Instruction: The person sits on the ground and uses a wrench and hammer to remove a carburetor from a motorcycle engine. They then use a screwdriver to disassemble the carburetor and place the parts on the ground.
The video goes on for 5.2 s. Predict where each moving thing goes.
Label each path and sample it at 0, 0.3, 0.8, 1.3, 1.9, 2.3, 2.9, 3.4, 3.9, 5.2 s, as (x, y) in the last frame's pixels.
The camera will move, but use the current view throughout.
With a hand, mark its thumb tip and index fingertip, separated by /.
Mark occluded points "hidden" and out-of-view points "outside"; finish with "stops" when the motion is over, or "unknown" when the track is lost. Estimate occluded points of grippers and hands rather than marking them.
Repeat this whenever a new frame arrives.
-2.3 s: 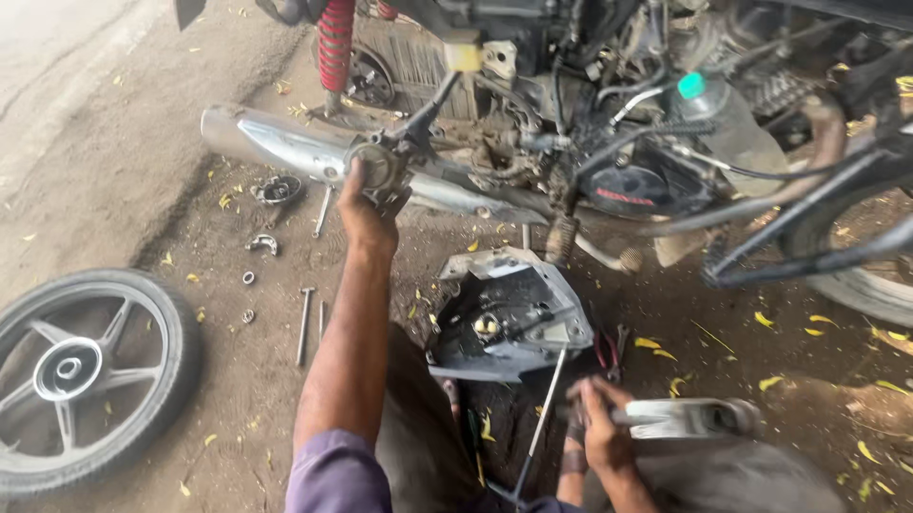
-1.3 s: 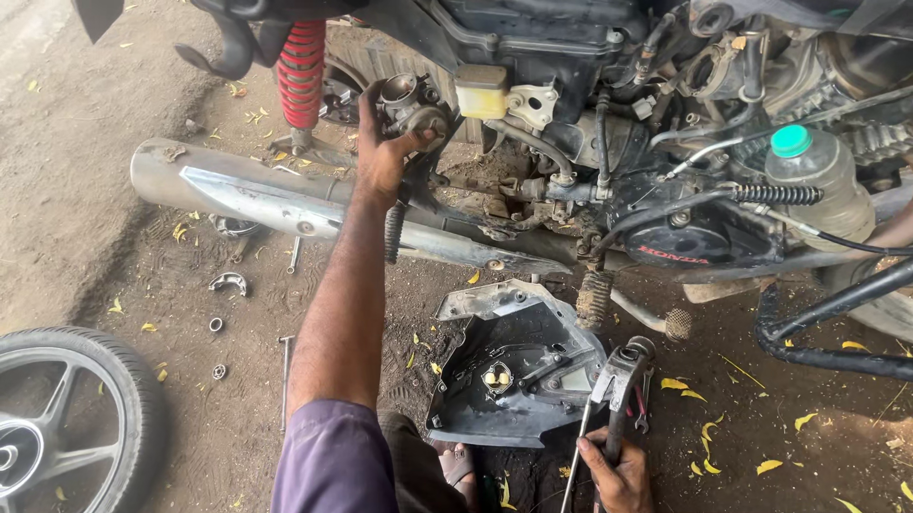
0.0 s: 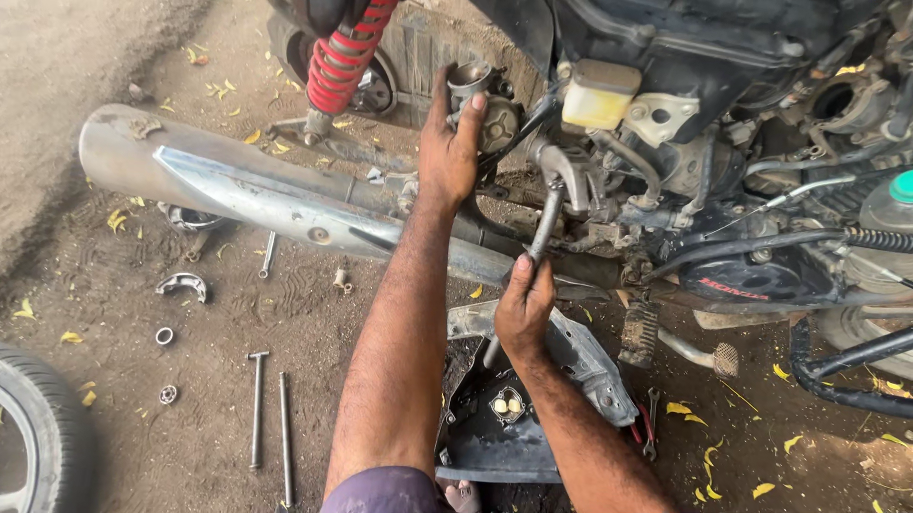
metal carburetor: (485, 111) (486, 108) (483, 108) (473, 110) (472, 110) (472, 111) (470, 102) (501, 100) (500, 101) (476, 97)
steel claw hammer: (542, 239) (540, 234) (528, 227) (543, 230) (545, 232) (534, 231) (548, 229) (559, 244) (546, 231) (565, 221)
left hand: (482, 97)/(443, 63) (474, 94)/(443, 62) (471, 94)/(442, 61) (457, 99)/(430, 69) (456, 95)/(428, 67) (457, 98)/(430, 67) (452, 90)/(430, 61) (498, 87)/(470, 48) (488, 86)/(471, 52) (459, 80)/(445, 56)
right hand: (522, 259)/(513, 265) (520, 250)/(511, 253) (515, 250)/(504, 256) (518, 254)/(506, 260) (518, 257)/(506, 264) (513, 251)/(500, 264) (524, 258)/(512, 270) (541, 266)/(531, 275) (527, 248)/(521, 257) (533, 250)/(525, 257)

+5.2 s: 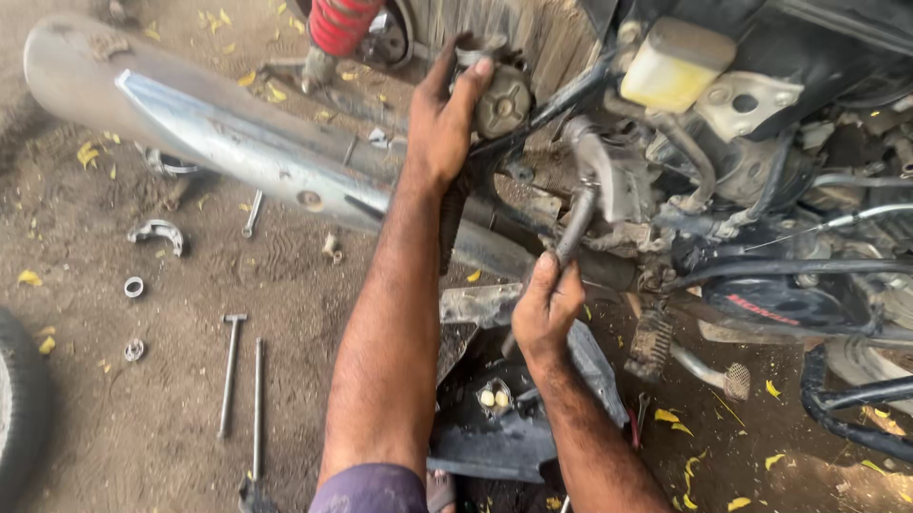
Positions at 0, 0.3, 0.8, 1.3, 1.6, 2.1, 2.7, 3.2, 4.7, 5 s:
metal carburetor: (494, 88) (486, 81) (346, 210) outside outside outside outside outside (523, 412) (495, 380)
steel claw hammer: (575, 228) (567, 254) outside outside outside outside outside outside (683, 509) (664, 503)
left hand: (481, 70)/(462, 39) (481, 73)/(442, 43) (365, 233)/(272, 196) outside/(508, 481) outside/(512, 481) outside/(523, 467) outside/(539, 460) outside/(534, 449) (551, 476)/(466, 351) (507, 421)/(457, 337)
right hand: (541, 256)/(530, 262) (540, 277)/(527, 283) outside/(680, 490) outside outside outside outside outside (687, 460)/(675, 462) (658, 461)/(649, 468)

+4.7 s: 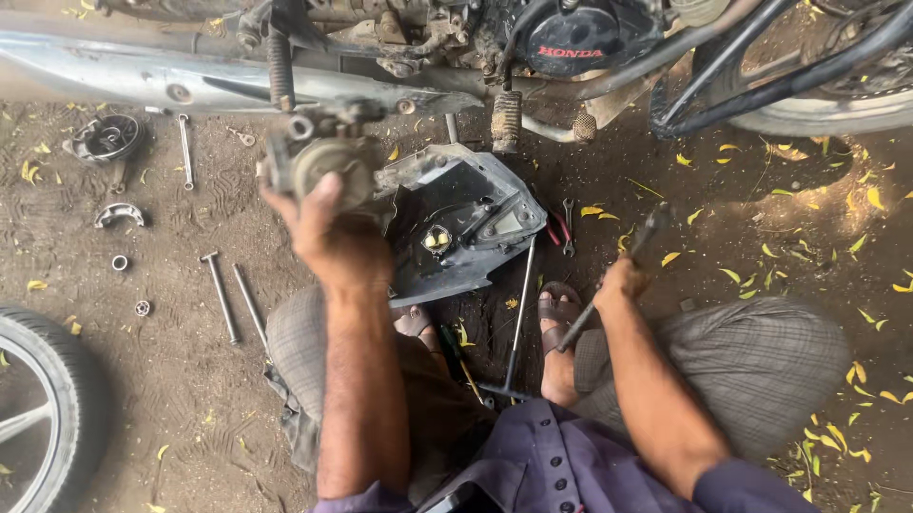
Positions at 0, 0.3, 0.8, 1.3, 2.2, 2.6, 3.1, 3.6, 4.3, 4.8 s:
metal carburetor: (325, 160) (320, 163) (353, 152) (359, 182) (403, 198) (432, 172) (458, 155) (439, 155) (466, 142) (460, 124)
steel claw hammer: (619, 274) (627, 278) (627, 232) stops
long T-handle wrench with blue grip: (521, 316) (521, 316) (521, 316) (545, 314) (575, 258) (580, 267) (585, 253) (553, 236) (563, 241) (561, 219)
left hand: (334, 176)/(278, 142) (322, 175)/(285, 147) (344, 173)/(344, 157) (358, 189)/(330, 180) (390, 209)/(389, 184) (442, 184)/(394, 176) (467, 174)/(428, 159) (449, 175)/(404, 145) (476, 171)/(437, 125) (488, 143)/(416, 119)
right hand: (627, 245)/(620, 252) (620, 266)/(616, 277) (587, 232)/(596, 241) (539, 292)/(552, 282) (575, 292)/(572, 301) (594, 325)/(586, 331) (623, 315)/(614, 325) (624, 329)/(596, 284) (638, 338)/(608, 303) (632, 321)/(606, 283)

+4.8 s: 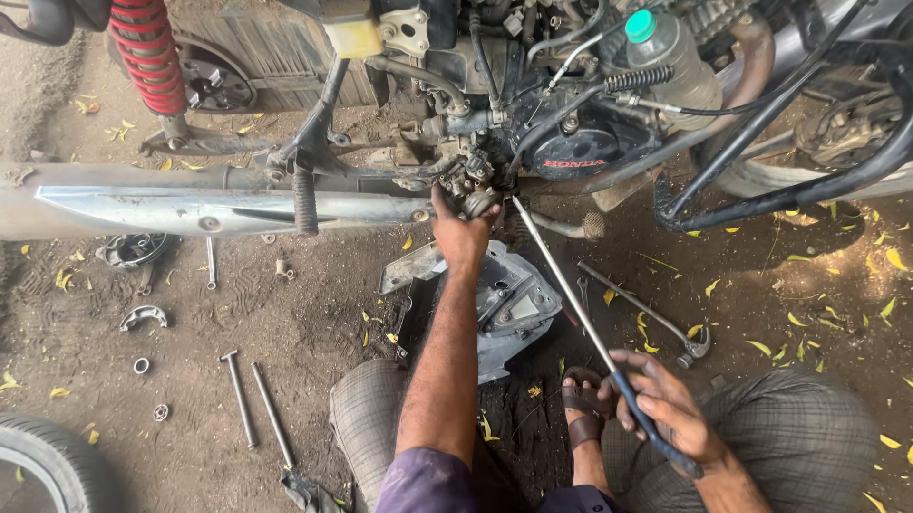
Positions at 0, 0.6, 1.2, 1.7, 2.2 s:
metal carburetor: (472, 190) (456, 198) (452, 201) stops
long T-handle wrench with blue grip: (572, 298) (556, 261) (554, 263) (552, 264) (532, 263)
left hand: (499, 208)/(429, 184) (479, 232)/(416, 206) (483, 228)/(414, 205) (482, 225)/(413, 208) (482, 216)/(410, 207)
right hand: (644, 403)/(617, 356) (610, 366)/(597, 327) (608, 368)/(595, 326) (649, 341)/(593, 326) (644, 408)/(608, 333)

